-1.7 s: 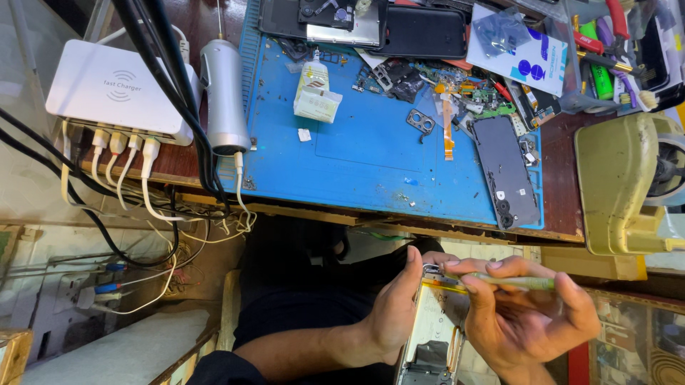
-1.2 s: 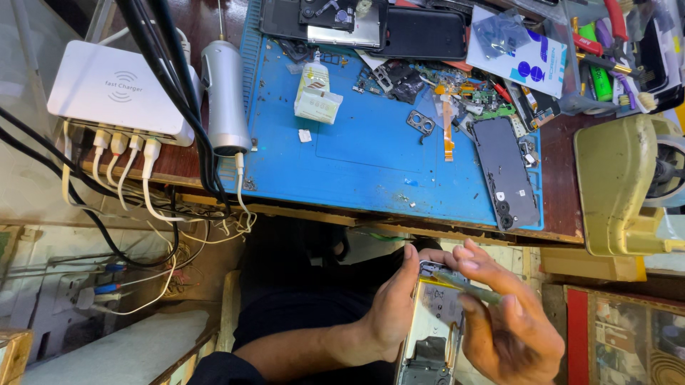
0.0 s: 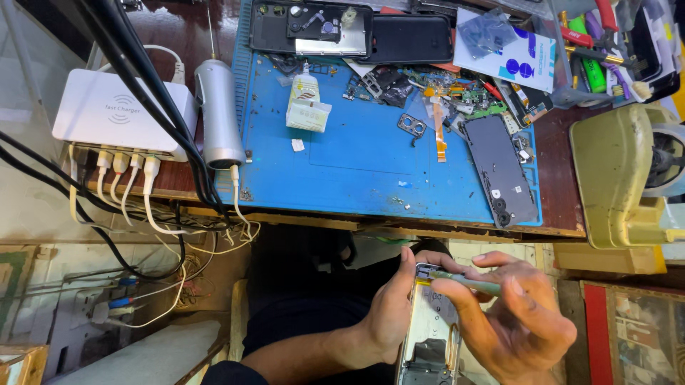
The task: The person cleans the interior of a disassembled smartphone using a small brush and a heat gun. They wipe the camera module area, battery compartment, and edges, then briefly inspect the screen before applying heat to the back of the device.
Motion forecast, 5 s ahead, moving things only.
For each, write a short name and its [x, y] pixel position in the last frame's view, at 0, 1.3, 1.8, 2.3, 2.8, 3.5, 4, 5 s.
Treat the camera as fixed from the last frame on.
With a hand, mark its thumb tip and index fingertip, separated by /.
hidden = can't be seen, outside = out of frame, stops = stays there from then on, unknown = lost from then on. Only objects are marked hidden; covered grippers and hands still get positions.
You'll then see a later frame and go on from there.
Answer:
smartphone with back cover removed: [431, 334] [415, 319] [412, 312] [418, 316] [428, 326] stops
slim green-gold screwdriver: [473, 283] [545, 159] [528, 153] [532, 241] [498, 273] [489, 278] [490, 276] [538, 277]
left hand: [402, 250]/[451, 269] [376, 230]/[427, 247] [376, 226]/[422, 242] [381, 234]/[442, 232] [392, 254]/[447, 246] [395, 252]/[443, 244] [400, 255]/[441, 246] [389, 245]/[442, 250]
right hand: [450, 290]/[516, 279] [516, 180]/[523, 167] [505, 171]/[509, 168] [504, 258]/[506, 253] [469, 270]/[477, 268] [472, 275]/[470, 266] [467, 273]/[469, 266] [512, 274]/[600, 269]

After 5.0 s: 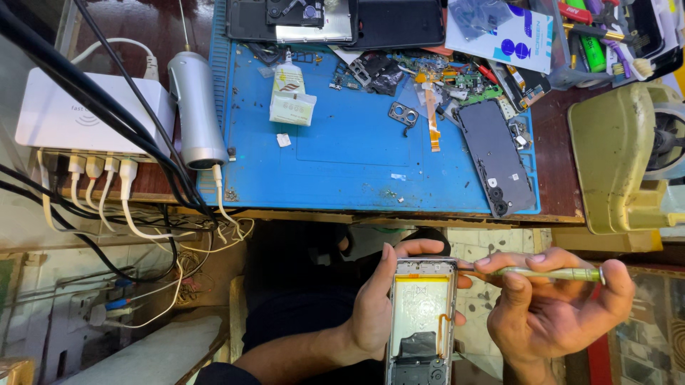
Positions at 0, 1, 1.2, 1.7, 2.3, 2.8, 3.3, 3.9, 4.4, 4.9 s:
smartphone with back cover removed: [422, 326] [421, 325] [421, 325] [419, 324] [420, 322] [417, 314] [427, 311] [443, 318] [448, 186] [456, 137]
slim green-gold screwdriver: [541, 274] [514, 289] [514, 290] [525, 283] [507, 280] [590, 313] [553, 329] [513, 346] [504, 252] [499, 193]
left hand: [384, 244]/[439, 248] [382, 244]/[449, 246] [382, 242]/[449, 246] [379, 241]/[448, 245] [381, 239]/[447, 244] [371, 225]/[435, 229] [379, 219]/[442, 220] [370, 305]/[460, 241] [455, 174]/[463, 153] [472, 123]/[477, 93]
right hand: [513, 271]/[606, 265] [486, 285]/[574, 297] [495, 291]/[558, 287] [506, 282]/[559, 271] [478, 275]/[562, 285] [545, 300]/[631, 277] [456, 294]/[460, 286] [478, 298]/[489, 284] [462, 220]/[487, 192] [465, 175]/[488, 147]

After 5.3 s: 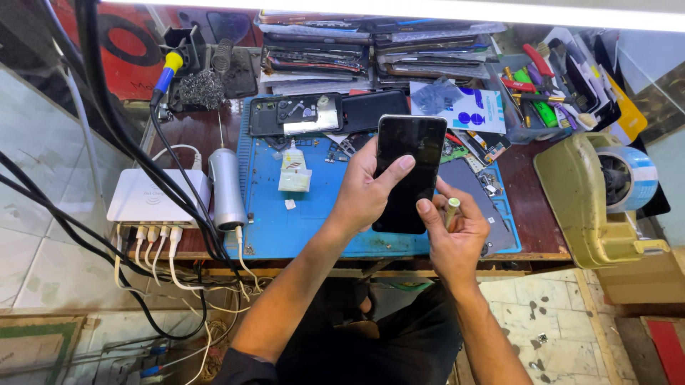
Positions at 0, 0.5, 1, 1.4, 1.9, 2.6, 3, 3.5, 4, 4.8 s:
slim green-gold screwdriver: [452, 213] [454, 210] [447, 203] [442, 198] stops
left hand: [410, 160]/[414, 143] [411, 156]/[415, 137] [408, 157]/[414, 141] [405, 156]/[409, 140] [402, 155]/[407, 139] [400, 154]/[405, 137] [400, 153]/[404, 136] [400, 155]/[405, 137] [318, 134]/[415, 128] [308, 136]/[419, 125]
right hand: [422, 204]/[437, 181] [424, 200]/[436, 175] [418, 197]/[430, 172] stops

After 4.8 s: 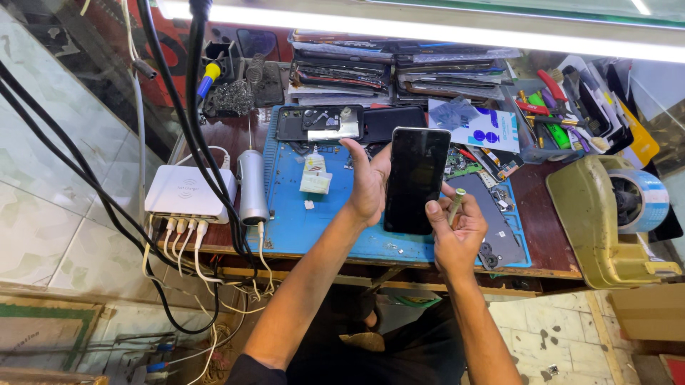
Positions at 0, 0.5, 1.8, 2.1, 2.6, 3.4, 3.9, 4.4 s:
smartphone with back cover removed: [416, 181] [417, 181] [413, 181] [414, 181] [416, 182] [415, 180] [415, 179] [437, 159]
slim green-gold screwdriver: [455, 204] [455, 204] [452, 206] [452, 206] [449, 209] [447, 205] [447, 199] [472, 183]
left hand: [336, 141]/[435, 137] [337, 140]/[434, 138] [341, 139]/[433, 138] [341, 140]/[433, 139] [341, 141]/[429, 141] [339, 142]/[424, 144] [340, 141]/[423, 144] [406, 159]/[420, 150]
right hand: [430, 203]/[441, 184] [429, 203]/[440, 185] [427, 204]/[437, 188] [427, 204]/[437, 188] [426, 206]/[443, 188] [428, 205]/[431, 194] [436, 201]/[433, 191] [456, 181]/[452, 170]

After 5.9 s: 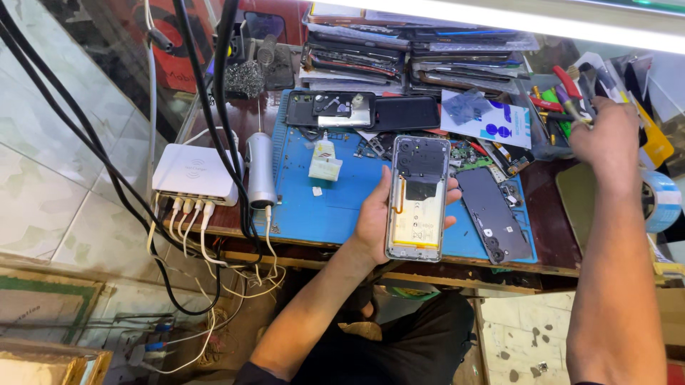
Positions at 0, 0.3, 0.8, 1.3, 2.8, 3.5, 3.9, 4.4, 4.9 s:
smartphone with back cover removed: [417, 198] [385, 229] [360, 266] [367, 258] [397, 178] [396, 175] [394, 175] [391, 174] [384, 175]
silver corded rotary tool with needle tip: [261, 169] [261, 169] [263, 165] [268, 165] [459, 319] [442, 321] [435, 321] [434, 322] [417, 325]
left hand: [382, 163]/[445, 169] [344, 194]/[409, 192] [310, 224]/[389, 219] [315, 220]/[389, 214] [362, 149]/[419, 150] [359, 152]/[413, 147] [357, 154]/[414, 149] [354, 156]/[406, 148] [345, 159]/[397, 147]
right hand: [583, 121]/[595, 101] [435, 114]/[437, 104] [245, 156]/[275, 144] [257, 153]/[284, 140] [445, 323]/[459, 277] [429, 323]/[446, 283] [422, 322]/[439, 283] [420, 322]/[437, 285] [403, 327]/[419, 288]

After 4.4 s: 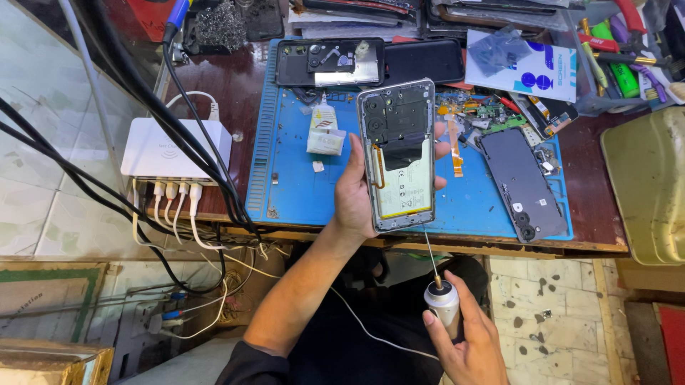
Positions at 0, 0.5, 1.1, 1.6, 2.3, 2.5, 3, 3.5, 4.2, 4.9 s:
smartphone with back cover removed: [399, 155] [389, 156] [379, 156] [373, 156] [368, 158] [367, 158] [367, 157] [365, 156] [369, 159] [375, 160]
silver corded rotary tool with needle tip: [443, 310] [424, 313] [417, 311] [415, 312] [414, 311] [408, 314] [409, 313] [405, 313] stops
left hand: [350, 132]/[419, 119] [339, 136]/[407, 117] [328, 140]/[394, 116] [323, 148]/[383, 111] [319, 159]/[376, 118] [317, 159]/[375, 117] [317, 158]/[370, 117] [314, 154]/[371, 116] [317, 149]/[379, 119] [324, 144]/[387, 121]
right hand: [428, 314]/[449, 273] [409, 319]/[428, 277] [402, 315]/[422, 274] [400, 316]/[418, 274] [398, 313]/[416, 270] [396, 318]/[413, 274] [395, 318]/[411, 278] [392, 319]/[407, 278] [390, 315]/[406, 274] [391, 313]/[407, 272]

